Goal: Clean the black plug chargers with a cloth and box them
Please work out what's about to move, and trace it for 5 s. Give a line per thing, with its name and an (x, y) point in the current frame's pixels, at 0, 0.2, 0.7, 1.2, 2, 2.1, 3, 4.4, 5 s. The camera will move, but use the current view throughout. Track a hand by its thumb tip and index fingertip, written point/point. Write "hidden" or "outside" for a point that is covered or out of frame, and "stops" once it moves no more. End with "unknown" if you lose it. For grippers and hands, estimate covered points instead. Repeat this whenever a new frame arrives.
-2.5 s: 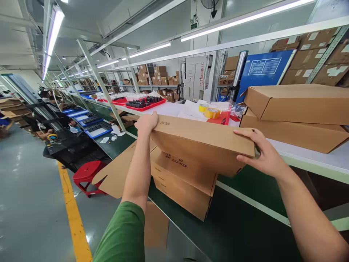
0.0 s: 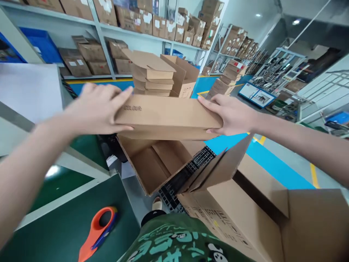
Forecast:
large open cardboard carton: (158, 162) (158, 162) (158, 162) (158, 162) (158, 162) (158, 162) (156, 151) (162, 167) (177, 170)
flat brown printed box: (166, 116) (169, 129) (170, 136) (173, 124) (169, 139) (170, 140) (166, 150) (174, 152) (174, 155)
left hand: (135, 131)/(130, 89) (141, 138)/(141, 114) (151, 137)/(153, 126) (155, 124)/(160, 110) (157, 134)/(161, 129) (159, 134)/(162, 130) (149, 133)/(146, 130) (120, 167)/(117, 172) (170, 152)/(168, 151)
right hand: (207, 133)/(199, 98) (194, 136)/(186, 115) (187, 141)/(182, 126) (187, 130)/(186, 115) (179, 149)/(182, 141) (179, 151)/(182, 144) (176, 159)/(179, 156) (176, 156)/(179, 152) (175, 159)/(178, 155)

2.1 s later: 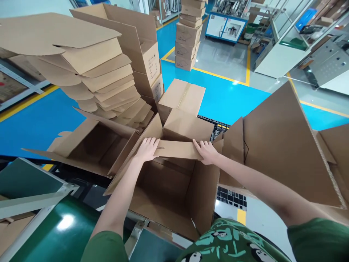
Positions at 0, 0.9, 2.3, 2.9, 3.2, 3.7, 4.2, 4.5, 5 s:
large open cardboard carton: (169, 183) (172, 178) (187, 183) (200, 171) (193, 180) (184, 187) stops
flat brown printed box: (177, 150) (176, 156) (185, 152) (187, 154) (187, 154) (187, 155) (186, 154) (185, 155) (180, 156)
left hand: (159, 151)/(159, 142) (146, 161)/(140, 158) (142, 234)/(142, 238) (182, 158)/(179, 157) (169, 199)/(162, 196) (172, 171)/(165, 172) (170, 179)/(165, 179) (169, 183)/(164, 182) (167, 186)/(160, 186)
right hand: (198, 157)/(196, 146) (193, 160)/(193, 154) (189, 155)/(190, 149) (190, 158)/(190, 152) (190, 159)/(190, 152) (190, 159)/(189, 152) (191, 160)/(187, 147) (189, 160)/(184, 148) (185, 162)/(179, 149)

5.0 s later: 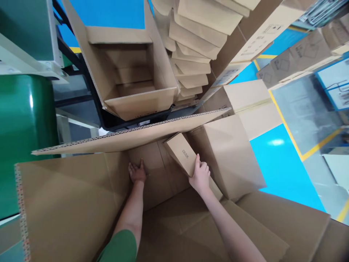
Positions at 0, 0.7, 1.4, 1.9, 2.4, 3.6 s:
flat brown printed box: (190, 162) (193, 167) (198, 165) (194, 165) (195, 171) (202, 167)
right hand: (190, 174)/(199, 155) (181, 163)/(188, 147) (167, 167)/(166, 161) (173, 153)/(187, 140) (189, 147)/(199, 141) (167, 168)/(167, 160)

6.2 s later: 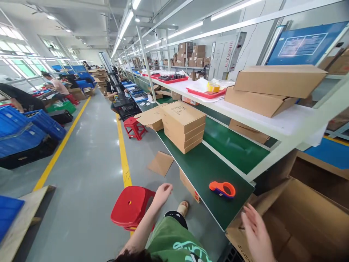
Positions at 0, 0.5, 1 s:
flat brown printed box: (183, 115) (182, 116) (187, 124)
left hand: (178, 184)/(177, 184) (157, 121)/(157, 122) (160, 108)/(161, 109)
right hand: (244, 211)/(246, 202) (172, 133)/(171, 123) (180, 126)/(192, 121)

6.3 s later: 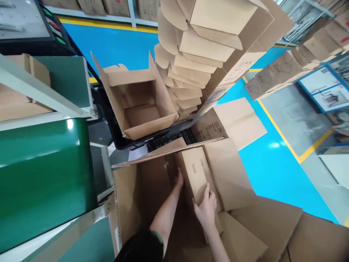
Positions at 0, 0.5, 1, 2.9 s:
flat brown printed box: (195, 182) (193, 181) (209, 249) hidden
right hand: (198, 195)/(209, 182) (191, 195)/(195, 185) outside unknown

